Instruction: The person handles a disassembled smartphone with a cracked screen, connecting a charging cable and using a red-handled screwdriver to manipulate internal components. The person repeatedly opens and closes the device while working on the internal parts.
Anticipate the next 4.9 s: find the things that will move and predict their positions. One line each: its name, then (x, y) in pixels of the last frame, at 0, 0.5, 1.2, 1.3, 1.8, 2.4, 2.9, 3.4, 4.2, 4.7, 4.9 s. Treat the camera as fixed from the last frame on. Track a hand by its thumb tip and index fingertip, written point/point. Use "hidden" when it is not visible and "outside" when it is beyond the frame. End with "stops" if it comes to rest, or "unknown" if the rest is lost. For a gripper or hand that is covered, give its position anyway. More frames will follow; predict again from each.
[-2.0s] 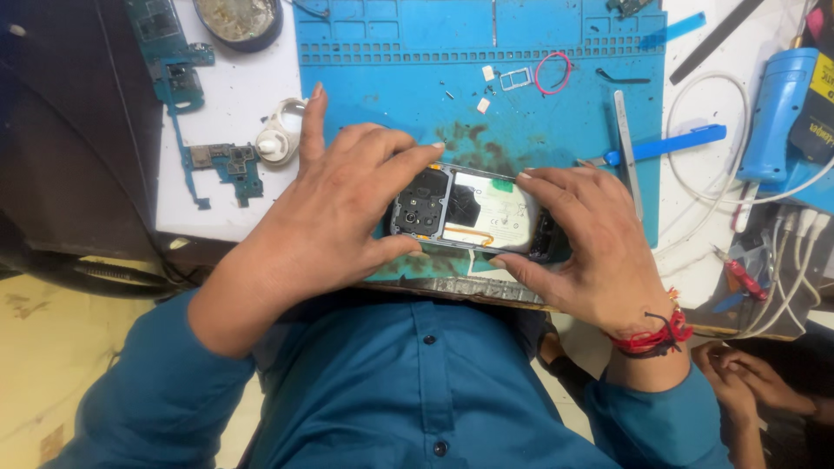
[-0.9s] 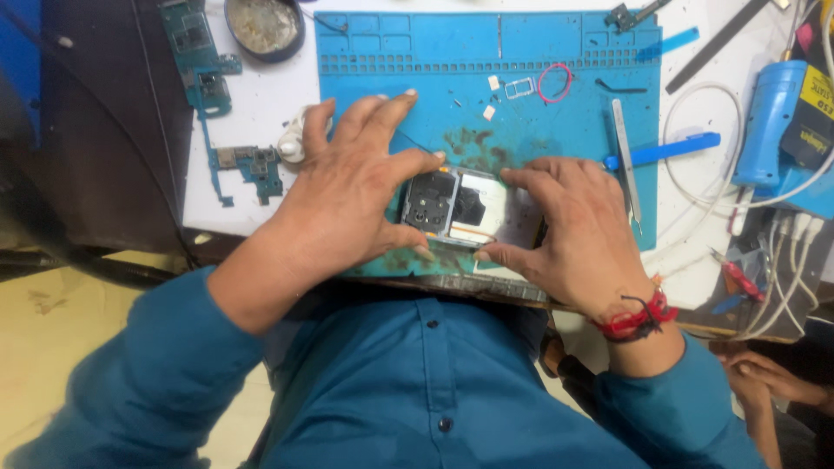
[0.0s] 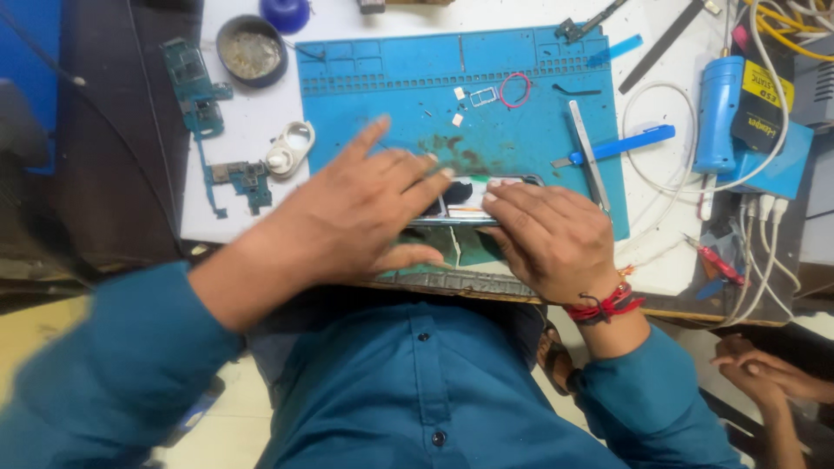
opened smartphone: (469, 201) (451, 204) (436, 196) (435, 197) (434, 195) (445, 200) (451, 220) (425, 211) (415, 303) (426, 316) (428, 325)
left hand: (436, 249)/(435, 177) (423, 218)/(440, 196) (402, 213)/(415, 179) (404, 211)/(416, 182) (414, 214)/(422, 164) (422, 248)/(455, 204) (435, 237)/(454, 209) (477, 252)/(366, 134) (387, 275)/(446, 245) (421, 269)/(447, 274) (424, 269)/(448, 282)
right hand: (488, 224)/(489, 197) (484, 214)/(466, 186) (466, 198)/(459, 178) (463, 201)/(459, 177) (482, 200)/(481, 175) (481, 236)/(491, 218) (478, 232)/(498, 215) (437, 248)/(469, 206) (447, 243)/(458, 192) (477, 249)/(470, 243) (481, 259)/(483, 267)

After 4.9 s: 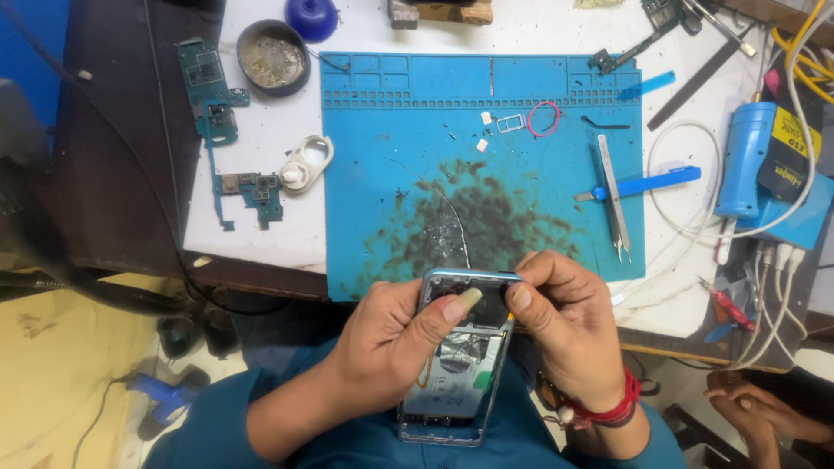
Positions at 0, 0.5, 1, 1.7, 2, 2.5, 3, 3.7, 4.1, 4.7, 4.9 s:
opened smartphone: (456, 357) (447, 342) (445, 341) (457, 302) (479, 271) (431, 289) (403, 245) (411, 244) (403, 247) (394, 224) (412, 229)
small black phone part: (691, 21) (691, 21) hidden hidden hidden hidden hidden hidden hidden hidden (679, 37)
metal spudger: (722, 29) (722, 29) hidden hidden hidden hidden hidden hidden hidden (676, 23) (673, 16)
left hand: (461, 303)/(480, 315) (421, 320)/(453, 333) (422, 366)/(414, 387) (423, 333)/(443, 352) (434, 343)/(455, 357) (408, 346)/(437, 275) (417, 289)/(414, 199) (436, 289)/(417, 198) (410, 277)/(421, 193) (385, 248)/(415, 172) (400, 251)/(433, 177)
right hand: (513, 291)/(512, 299) (493, 337)/(483, 332) (486, 357)/(476, 364) (498, 339)/(483, 330) (518, 310)/(505, 296) (490, 318)/(457, 283) (464, 341)/(471, 315) (474, 318)/(488, 295) (673, 108)/(680, 81) (682, 62)/(696, 48) (664, 52)/(686, 38)

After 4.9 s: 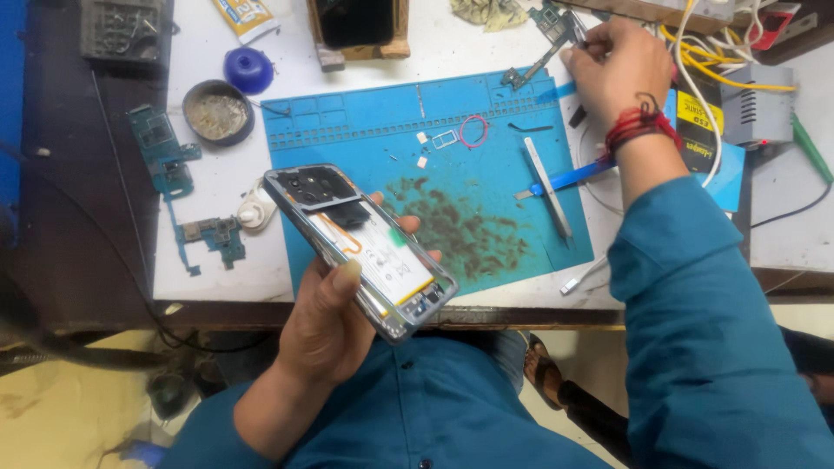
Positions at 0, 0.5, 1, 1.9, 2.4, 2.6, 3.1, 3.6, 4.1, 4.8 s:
opened smartphone: (361, 249) (353, 254) (353, 252) (357, 244) (392, 214) (390, 215) (367, 216) (331, 225) (330, 233) (347, 234)
small black phone part: (589, 46) (588, 57) (573, 98) (432, 242) (445, 251) (450, 254) (463, 264) (436, 288) (425, 277) (430, 278)
metal spudger: (575, 30) (581, 79) (542, 111) (512, 129) stops
metal tweezers: (547, 189) (547, 189) (547, 189) (547, 189) (547, 189) (506, 181) (532, 204) stops
left hand: (347, 269)/(378, 200) (337, 272)/(368, 204) (336, 270)/(367, 203) (344, 258)/(367, 198) (398, 221)/(404, 183) (396, 222)/(401, 181) (347, 222)/(378, 177) (344, 245)/(336, 177) (357, 267)/(328, 174) (368, 288)/(354, 181)
right hand: (578, 60)/(594, 46) (591, 74)/(601, 66) (562, 109)/(572, 117) (456, 254)/(444, 241) (487, 250)/(476, 217) (517, 218)/(520, 189) (469, 270)/(478, 258) (453, 305)/(450, 292) (429, 310)/(434, 282) (412, 323)/(427, 300)

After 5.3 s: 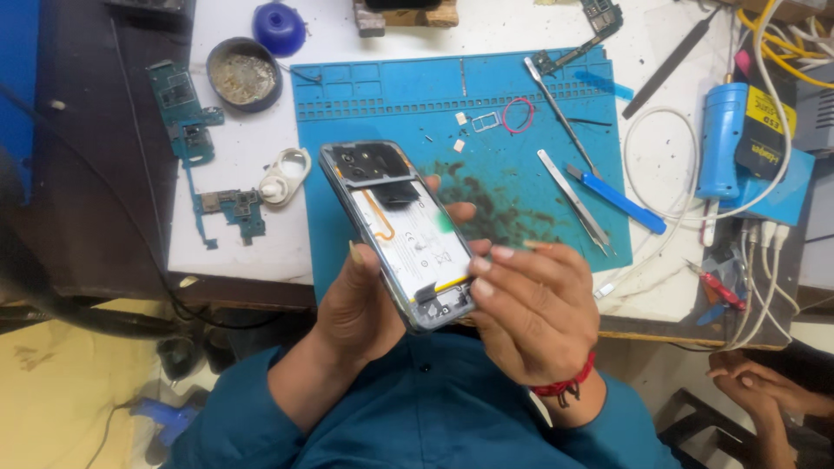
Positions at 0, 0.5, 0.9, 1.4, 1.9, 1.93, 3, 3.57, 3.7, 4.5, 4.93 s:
opened smartphone: (400, 234) (425, 258) (438, 263) (447, 249) (430, 229) (430, 222) (440, 257) (434, 261) (431, 264) (479, 297) (466, 287)
left hand: (355, 253)/(422, 183) (426, 326)/(451, 300) (423, 290)/(437, 272) (415, 264)/(417, 227) (371, 235)/(386, 204) (373, 230)/(385, 199) (387, 260)/(399, 239) (370, 261)/(374, 242) (365, 262)/(367, 243) (471, 333)/(472, 265) (443, 313)/(447, 277)
right hand: (473, 298)/(483, 277) (499, 298)/(490, 284) (485, 268)/(480, 238) (472, 242)/(470, 211) (458, 224)/(452, 199) (454, 222)/(452, 196) (506, 282)/(501, 251) (500, 276)/(500, 241) (495, 279)/(496, 248) (505, 301)/(504, 273) (492, 307)/(494, 261)

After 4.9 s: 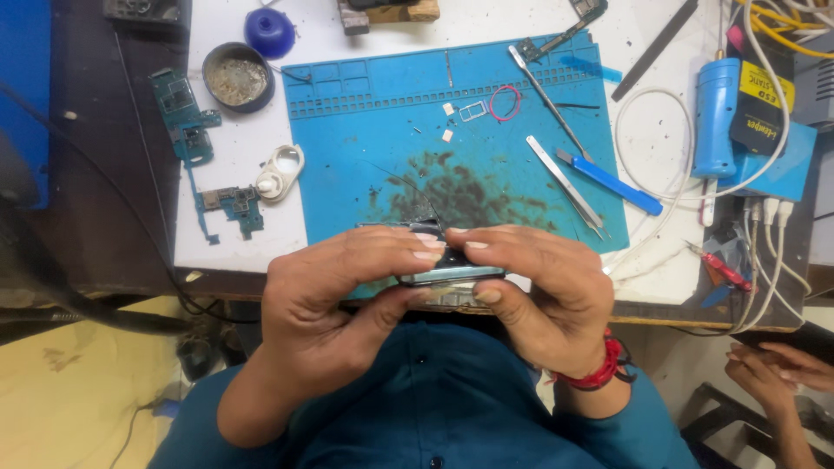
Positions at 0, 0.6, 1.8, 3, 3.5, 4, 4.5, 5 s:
opened smartphone: (446, 267) (411, 261) (405, 215) (431, 258) (425, 269) (433, 274) (422, 284) (418, 275)
left hand: (424, 292)/(424, 256) (391, 277)/(392, 253) (368, 236)/(378, 202) (395, 250)/(402, 225) (400, 265)/(408, 232) (404, 275)/(409, 257) (407, 290)/(414, 270) (404, 289)/(399, 244)
right hand: (474, 287)/(474, 241) (437, 270)/(437, 251) (439, 227)/(439, 197) (462, 250)/(464, 224) (459, 296)/(455, 266) (447, 301)/(463, 261) (438, 297)/(455, 277) (458, 296)/(472, 280)

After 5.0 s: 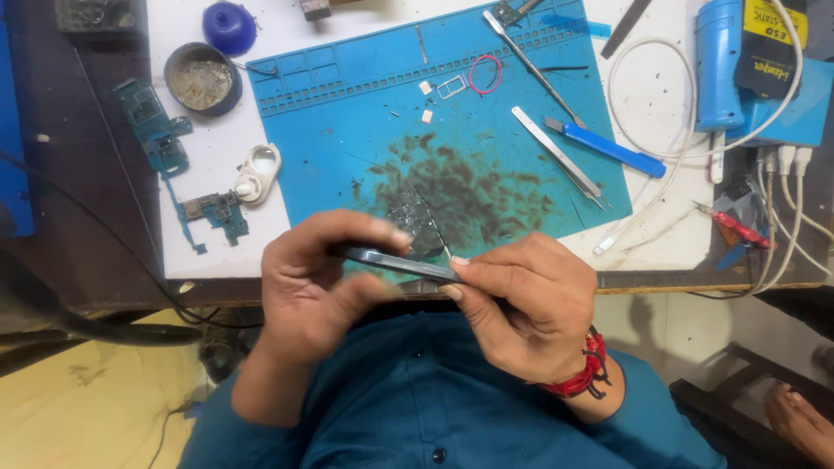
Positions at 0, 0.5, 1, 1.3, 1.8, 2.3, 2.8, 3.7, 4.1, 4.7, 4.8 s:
opened smartphone: (404, 266) (405, 270) (405, 264) (397, 239) (457, 252) (448, 265) (388, 252) (416, 222) (418, 222) (419, 226) (430, 227)
white charging cable: (652, 98) (652, 98) (652, 98) (652, 98) (652, 98) (652, 98) (652, 98) (665, 125) (674, 139) (671, 148) (675, 149)
left hand: (389, 282)/(382, 236) (372, 278)/(369, 253) (337, 262)/(338, 244) (317, 240)/(314, 221) (417, 289)/(374, 186) (424, 275)/(429, 256) (378, 282)/(353, 228) (436, 237)/(471, 205) (444, 239)/(478, 208) (448, 240)/(482, 208) (433, 243)/(470, 208)
right hand: (450, 283)/(461, 265) (464, 283)/(470, 258) (472, 286)/(477, 259) (462, 268)/(464, 248) (480, 267)/(487, 241) (470, 264)/(471, 237) (430, 275)/(428, 244) (637, 259)/(625, 255) (516, 261)/(517, 234) (488, 262)/(500, 237) (489, 268)/(521, 216)

